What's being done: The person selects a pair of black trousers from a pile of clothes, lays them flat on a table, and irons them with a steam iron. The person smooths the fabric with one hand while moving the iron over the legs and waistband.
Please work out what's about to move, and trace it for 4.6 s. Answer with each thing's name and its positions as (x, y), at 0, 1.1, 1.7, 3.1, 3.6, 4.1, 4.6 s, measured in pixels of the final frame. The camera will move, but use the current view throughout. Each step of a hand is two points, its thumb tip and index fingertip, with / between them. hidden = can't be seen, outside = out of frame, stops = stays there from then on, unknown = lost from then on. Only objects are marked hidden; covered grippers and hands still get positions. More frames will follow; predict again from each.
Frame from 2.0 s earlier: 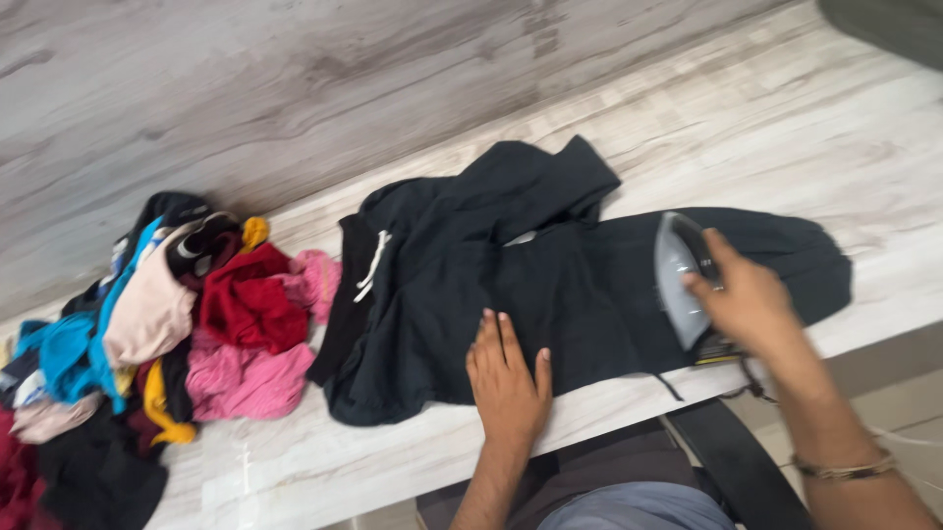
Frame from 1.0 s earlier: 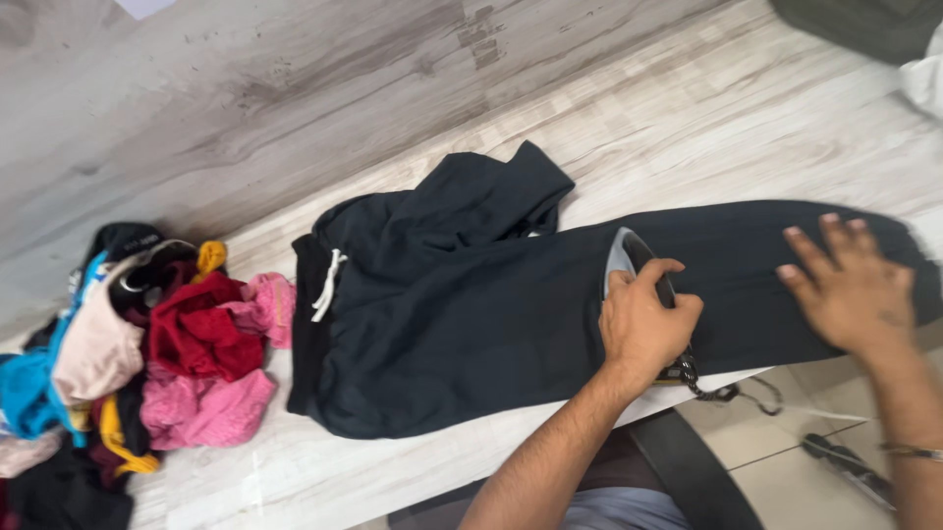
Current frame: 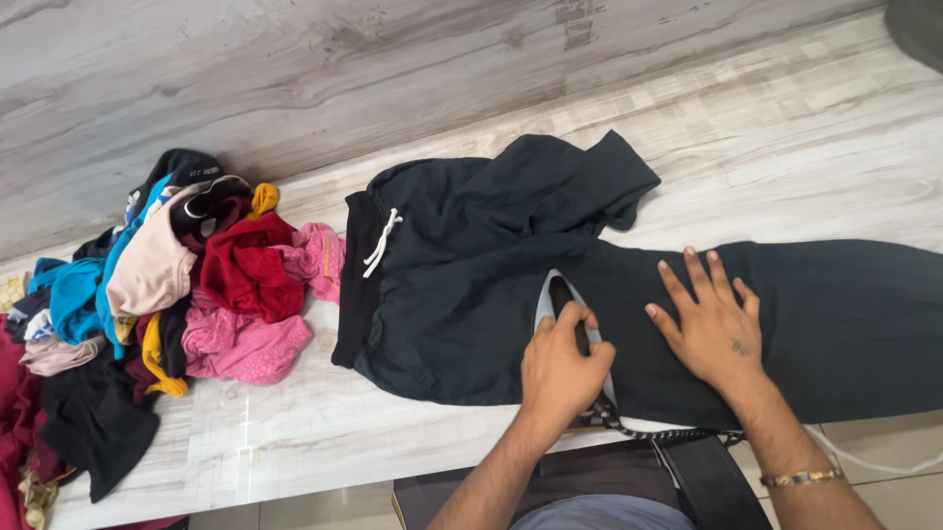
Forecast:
grey and black steam iron: (569, 339) (512, 286) (435, 330) (469, 301) (623, 312) (634, 295) (493, 278)
black trousers with white drawstring: (567, 258) (571, 243) (550, 253) (522, 291) stops
left hand: (599, 349)/(589, 324) (533, 291)/(535, 267) (439, 305)/(433, 279) (452, 297)/(427, 264) (520, 310)/(498, 265) (597, 366)/(591, 314) (500, 338)/(481, 315)
right hand: (652, 313)/(663, 268) (689, 255)/(703, 217) (638, 249)/(663, 213) (473, 313)/(467, 255) (620, 317)/(649, 260) (637, 309)/(650, 249) (506, 290)/(482, 230)

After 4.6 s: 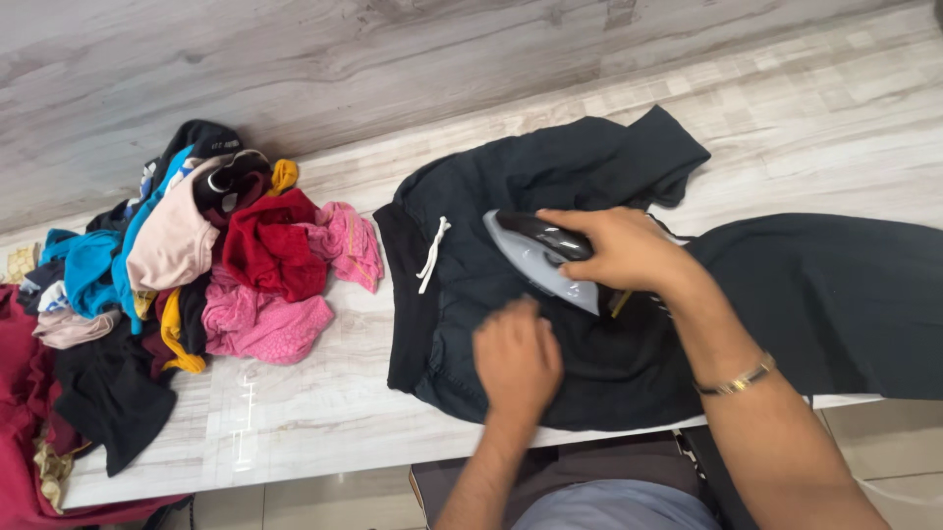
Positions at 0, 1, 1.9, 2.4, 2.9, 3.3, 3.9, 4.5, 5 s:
grey and black steam iron: (551, 261) (436, 266) (445, 228) (487, 293) (513, 221) (519, 198) (544, 226) (539, 225) (513, 195)
left hand: (549, 324)/(530, 300) (453, 332)/(387, 312) (432, 342)/(393, 308) (442, 317)/(430, 277) (455, 272)/(418, 238) (448, 290)/(408, 255) (449, 296)/(408, 259) (453, 296)/(415, 260) (517, 262)/(487, 224)
right hand: (566, 274)/(540, 210) (427, 268)/(417, 216) (425, 216)/(446, 169) (474, 288)/(469, 236) (501, 209)/(500, 162) (504, 180)/(504, 139) (540, 216)/(536, 169) (531, 213)/(532, 167) (502, 180)/(505, 135)

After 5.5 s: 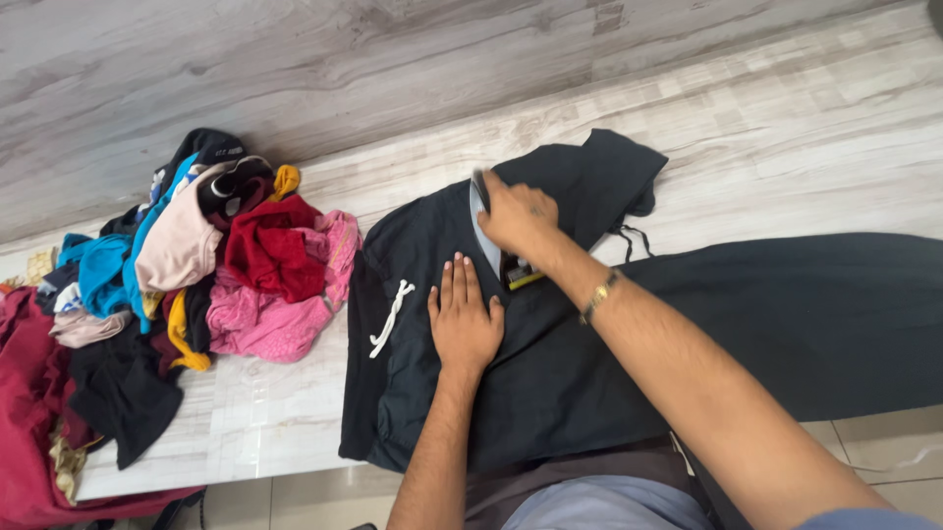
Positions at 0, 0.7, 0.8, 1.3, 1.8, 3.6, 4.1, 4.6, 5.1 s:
grey and black steam iron: (497, 228) (574, 288) (573, 284) (570, 277) (570, 277) (570, 277) (570, 277) (570, 277) (583, 271)
black trousers with white drawstring: (619, 272) (619, 272) (619, 272) (612, 295) (616, 285) (611, 289) (605, 287) (601, 286) (638, 260)
left hand: (495, 300)/(464, 260) (487, 297)/(455, 256) (487, 298)/(455, 256) (486, 299)/(455, 258) (481, 295)/(452, 259) (477, 292)/(443, 255) (479, 292)/(442, 253) (485, 299)/(449, 251) (500, 287)/(483, 255)
right hand: (480, 216)/(494, 171) (558, 334)/(568, 307) (577, 340)/(578, 308) (638, 195)/(597, 166) (662, 110)/(669, 99) (880, 29)/outside outside/(941, 1) (866, 120)/(882, 83) (571, 317)/(610, 273)

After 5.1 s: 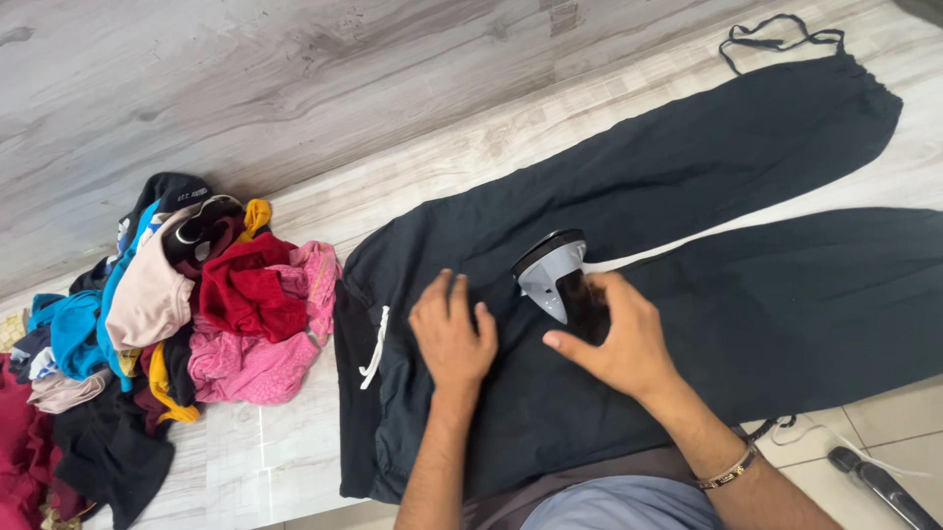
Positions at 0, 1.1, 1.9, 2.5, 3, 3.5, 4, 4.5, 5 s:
grey and black steam iron: (561, 283) (494, 264) (619, 204) (690, 176) (764, 138) (821, 115) (692, 205) (847, 141) (860, 132)
left hand: (481, 308)/(460, 277) (464, 279)/(429, 245) (460, 279)/(426, 240) (458, 271)/(424, 234) (603, 224)/(573, 182) stops
right hand: (552, 333)/(587, 284) (466, 238)/(469, 207) (604, 161)/(605, 136) (689, 133)/(688, 108) (768, 96)/(775, 65) (831, 68)/(835, 41) (695, 180)/(688, 146) (857, 97)/(863, 66) (866, 88)/(867, 62)

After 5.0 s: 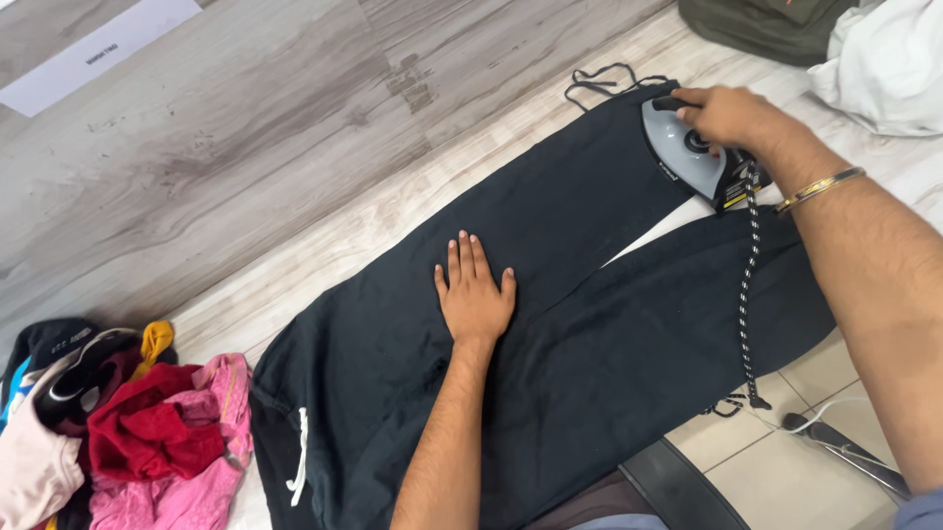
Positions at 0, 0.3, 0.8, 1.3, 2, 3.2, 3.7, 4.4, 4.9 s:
grey and black steam iron: (693, 150) (688, 151) (673, 157) (612, 163) (659, 133) (604, 178) (607, 169) (664, 146) (506, 226)
left hand: (505, 272)/(469, 239) (505, 272)/(468, 238) (506, 269)/(468, 237) (507, 268)/(469, 232) (510, 267)/(471, 235) (506, 270)/(468, 237) (507, 267)/(467, 235) (506, 266)/(467, 233) (479, 338)/(433, 306)
right hand: (680, 117)/(676, 96) (673, 119)/(698, 108) (656, 125)/(690, 115) (599, 131)/(628, 123) (672, 145)/(689, 95) (613, 177)/(624, 134) (612, 169)/(628, 124) (667, 144)/(688, 107) (514, 234)/(512, 185)

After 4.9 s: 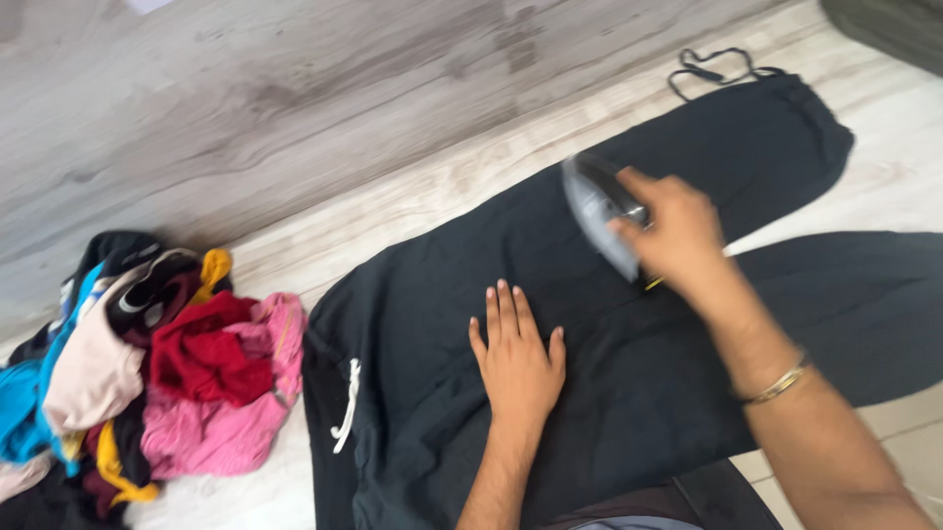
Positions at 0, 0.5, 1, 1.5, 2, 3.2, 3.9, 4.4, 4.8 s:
grey and black steam iron: (609, 218) (548, 262) (598, 239) (548, 262) (536, 275) (464, 266) (499, 260) (444, 260) (515, 255)
left hand: (557, 332)/(514, 290) (521, 370)/(485, 336) (519, 368)/(483, 338) (518, 373)/(483, 342) stops
right hand: (615, 229)/(624, 174) (557, 269)/(553, 221) (597, 244)/(606, 199) (555, 268)/(562, 218) (559, 282)/(564, 241) (474, 268)/(476, 227) (509, 265)/(515, 223) (454, 266)/(457, 226) (533, 260)/(529, 216)

